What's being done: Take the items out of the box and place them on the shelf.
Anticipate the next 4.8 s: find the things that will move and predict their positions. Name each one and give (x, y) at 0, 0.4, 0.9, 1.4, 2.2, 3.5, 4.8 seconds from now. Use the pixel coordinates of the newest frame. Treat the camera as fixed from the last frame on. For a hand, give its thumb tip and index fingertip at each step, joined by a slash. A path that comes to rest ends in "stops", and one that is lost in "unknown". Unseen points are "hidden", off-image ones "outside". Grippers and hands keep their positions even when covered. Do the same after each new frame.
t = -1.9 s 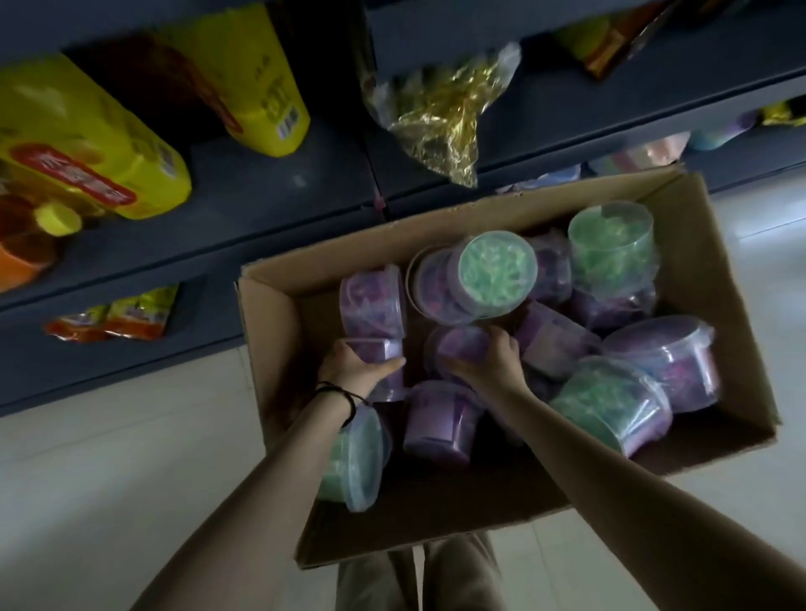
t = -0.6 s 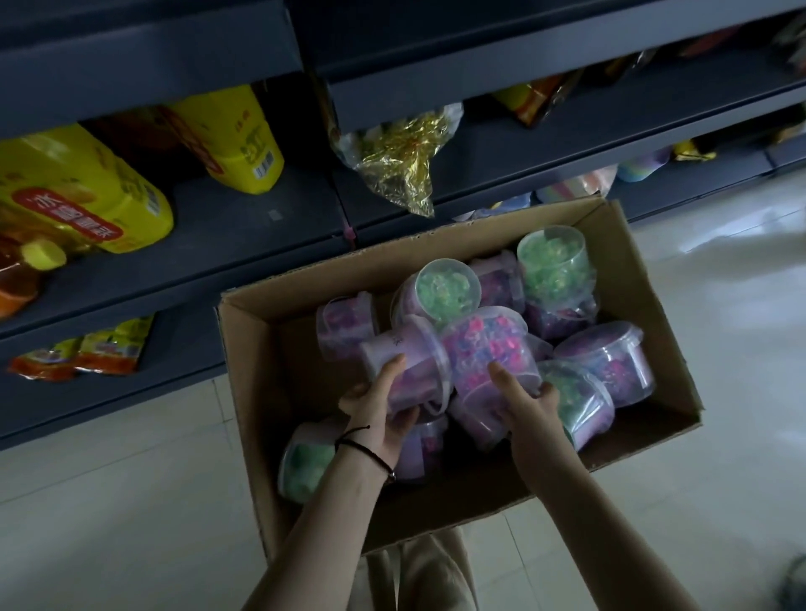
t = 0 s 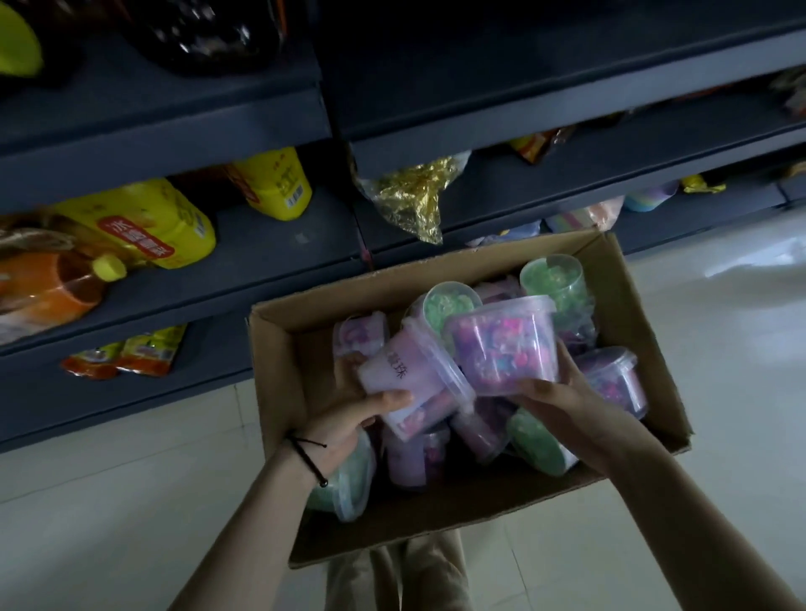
clear tub of pink and blue pods: (416, 378) (171, 149) hidden hidden hidden hidden hidden
clear tub of pink and blue pods: (504, 346) (566, 89) hidden hidden hidden hidden hidden
left hand: (418, 421)/(395, 361) (13, 198)/(209, 183) unknown
right hand: (508, 391)/(509, 323) (621, 247)/(592, 40) unknown

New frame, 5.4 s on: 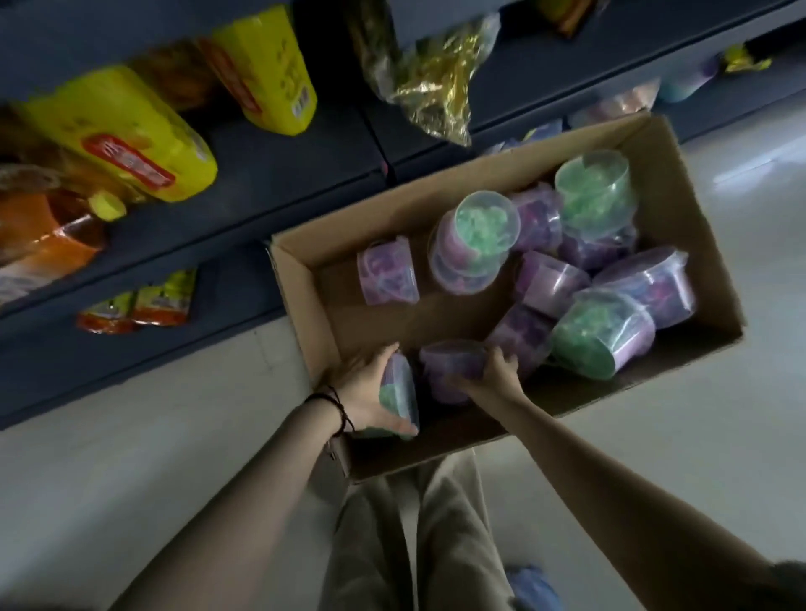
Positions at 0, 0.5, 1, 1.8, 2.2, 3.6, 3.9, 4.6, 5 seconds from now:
clear tub of green pods: (390, 397) (400, 348) (372, 309) hidden hidden hidden hidden hidden hidden
clear tub of pink and blue pods: (453, 370) (458, 367) (480, 322) hidden hidden hidden hidden hidden hidden
left hand: (421, 432)/(393, 346) (420, 327)/(381, 332) (407, 326)/(373, 292) unknown
right hand: (444, 380)/(484, 348) (424, 365)/(479, 335) (473, 311)/(509, 286) unknown

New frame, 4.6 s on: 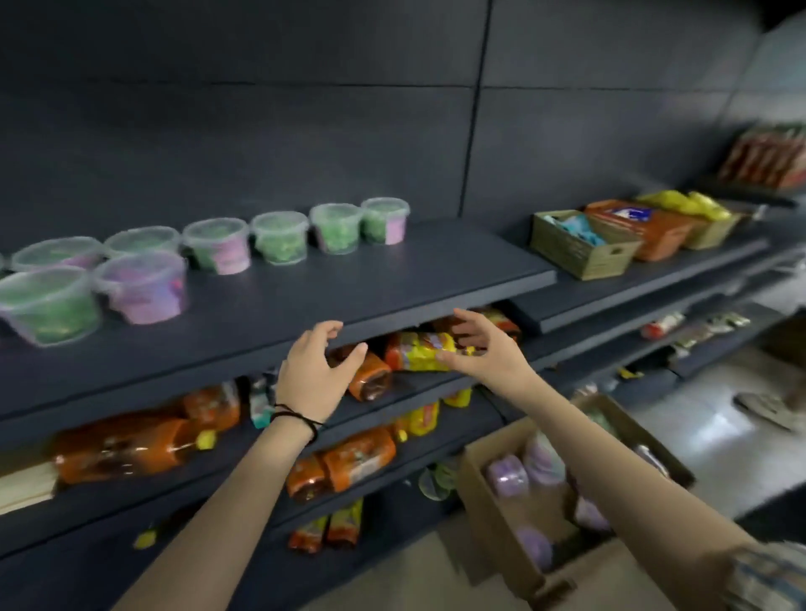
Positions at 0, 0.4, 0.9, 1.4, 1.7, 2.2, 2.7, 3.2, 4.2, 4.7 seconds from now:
clear tub of pink and blue pods: (506, 476) (506, 476) (506, 476) (509, 474) (510, 480) (516, 486) (528, 429) (488, 376) (245, 300) (232, 276)
clear tub of green pods with pink label: (543, 451) (543, 451) (543, 451) (540, 444) (547, 444) (551, 473) (565, 425) (537, 357) (344, 273) (307, 263)
left hand: (365, 344)/(343, 326) (514, 451)/(491, 429) (529, 472)/(508, 451) (518, 494)/(501, 452) (526, 487)/(496, 468) (534, 480)/(503, 479) (554, 425)/(521, 420) (525, 381)/(488, 358) (275, 308)/(212, 290) (258, 286)/(201, 273)
right hand: (436, 354)/(452, 309) (576, 459)/(583, 428) (569, 481)/(578, 463) (535, 440)/(544, 420) (548, 429)/(561, 427) (549, 475)/(564, 445) (566, 422)/(575, 414) (547, 370)/(548, 349) (327, 287)/(360, 257) (295, 284)/(313, 250)

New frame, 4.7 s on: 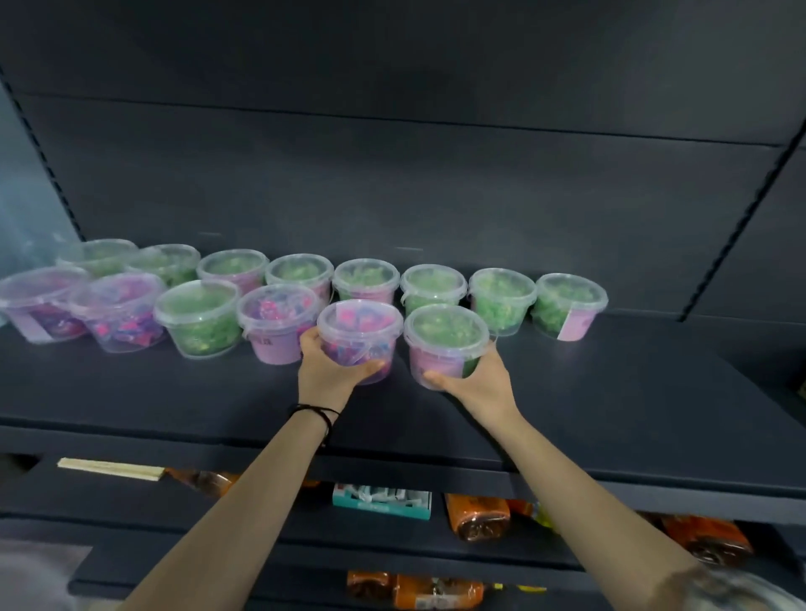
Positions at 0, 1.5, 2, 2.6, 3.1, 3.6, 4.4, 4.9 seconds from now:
clear tub of green pods with pink label: (447, 345) hidden hidden hidden hidden hidden (423, 334) (423, 334)
clear tub of pink and blue pods: outside outside outside outside outside outside outside (616, 408)
clear tub of green pods: outside outside outside outside outside outside outside (754, 428)
left hand: (381, 364)/(330, 327) outside outside outside outside outside outside (689, 444)/(565, 358)
right hand: (423, 376)/(460, 334) outside outside outside outside outside outside (720, 446)/outside

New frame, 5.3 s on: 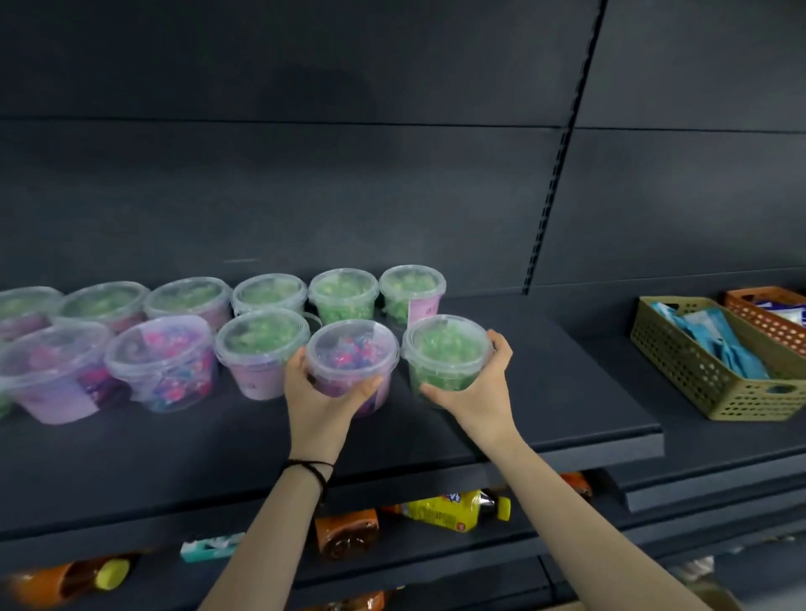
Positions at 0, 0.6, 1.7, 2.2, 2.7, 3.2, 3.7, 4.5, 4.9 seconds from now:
clear tub of pink and blue pods: (353, 364) (360, 340) hidden hidden hidden hidden hidden (362, 342) (362, 342)
clear tub of green pods: (446, 357) (441, 332) hidden hidden hidden hidden hidden (444, 336) (444, 336)
left hand: (383, 382)/(326, 342) (383, 352)/(343, 323) outside outside outside outside outside outside outside
right hand: (420, 389)/(479, 331) (424, 367)/(477, 308) outside outside outside outside outside outside/(435, 495) outside/(34, 522)

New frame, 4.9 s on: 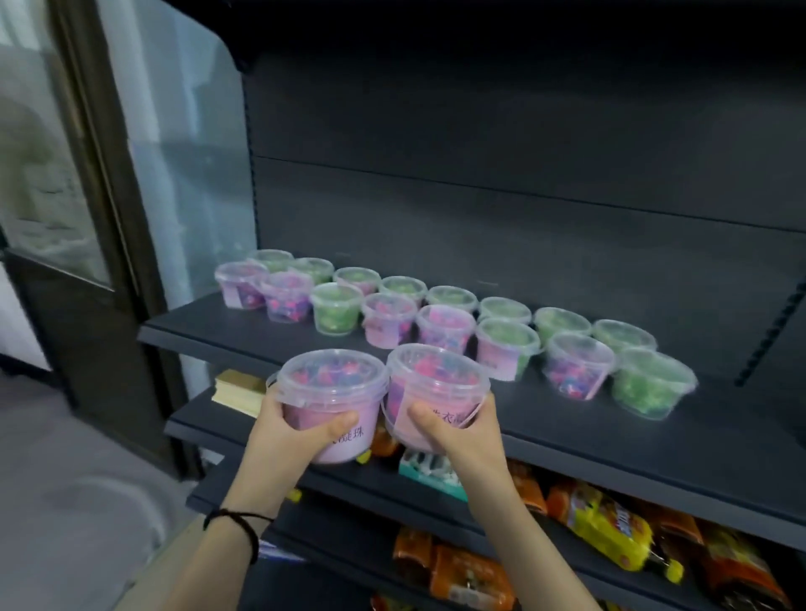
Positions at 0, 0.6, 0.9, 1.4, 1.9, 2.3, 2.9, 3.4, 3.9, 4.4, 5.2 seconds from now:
clear tub of pink and blue pods: (331, 403) (217, 322) (192, 302) (183, 293) (172, 287) hidden hidden hidden hidden hidden hidden
clear tub of pink and blue pods: (435, 396) (297, 325) (257, 308) (234, 303) (239, 306) hidden hidden hidden hidden hidden hidden
left hand: (356, 427)/(311, 369) (240, 337)/(205, 314) (216, 324)/(179, 299) (200, 316)/(189, 295) (235, 315)/(224, 301) (473, 472)/(468, 445) outside outside outside outside outside
right hand: (404, 410)/(452, 369) (281, 347)/(320, 315) (250, 336)/(278, 302) (229, 326)/(277, 305) (330, 359)/(364, 340) (573, 537)/(608, 515) outside outside outside outside outside

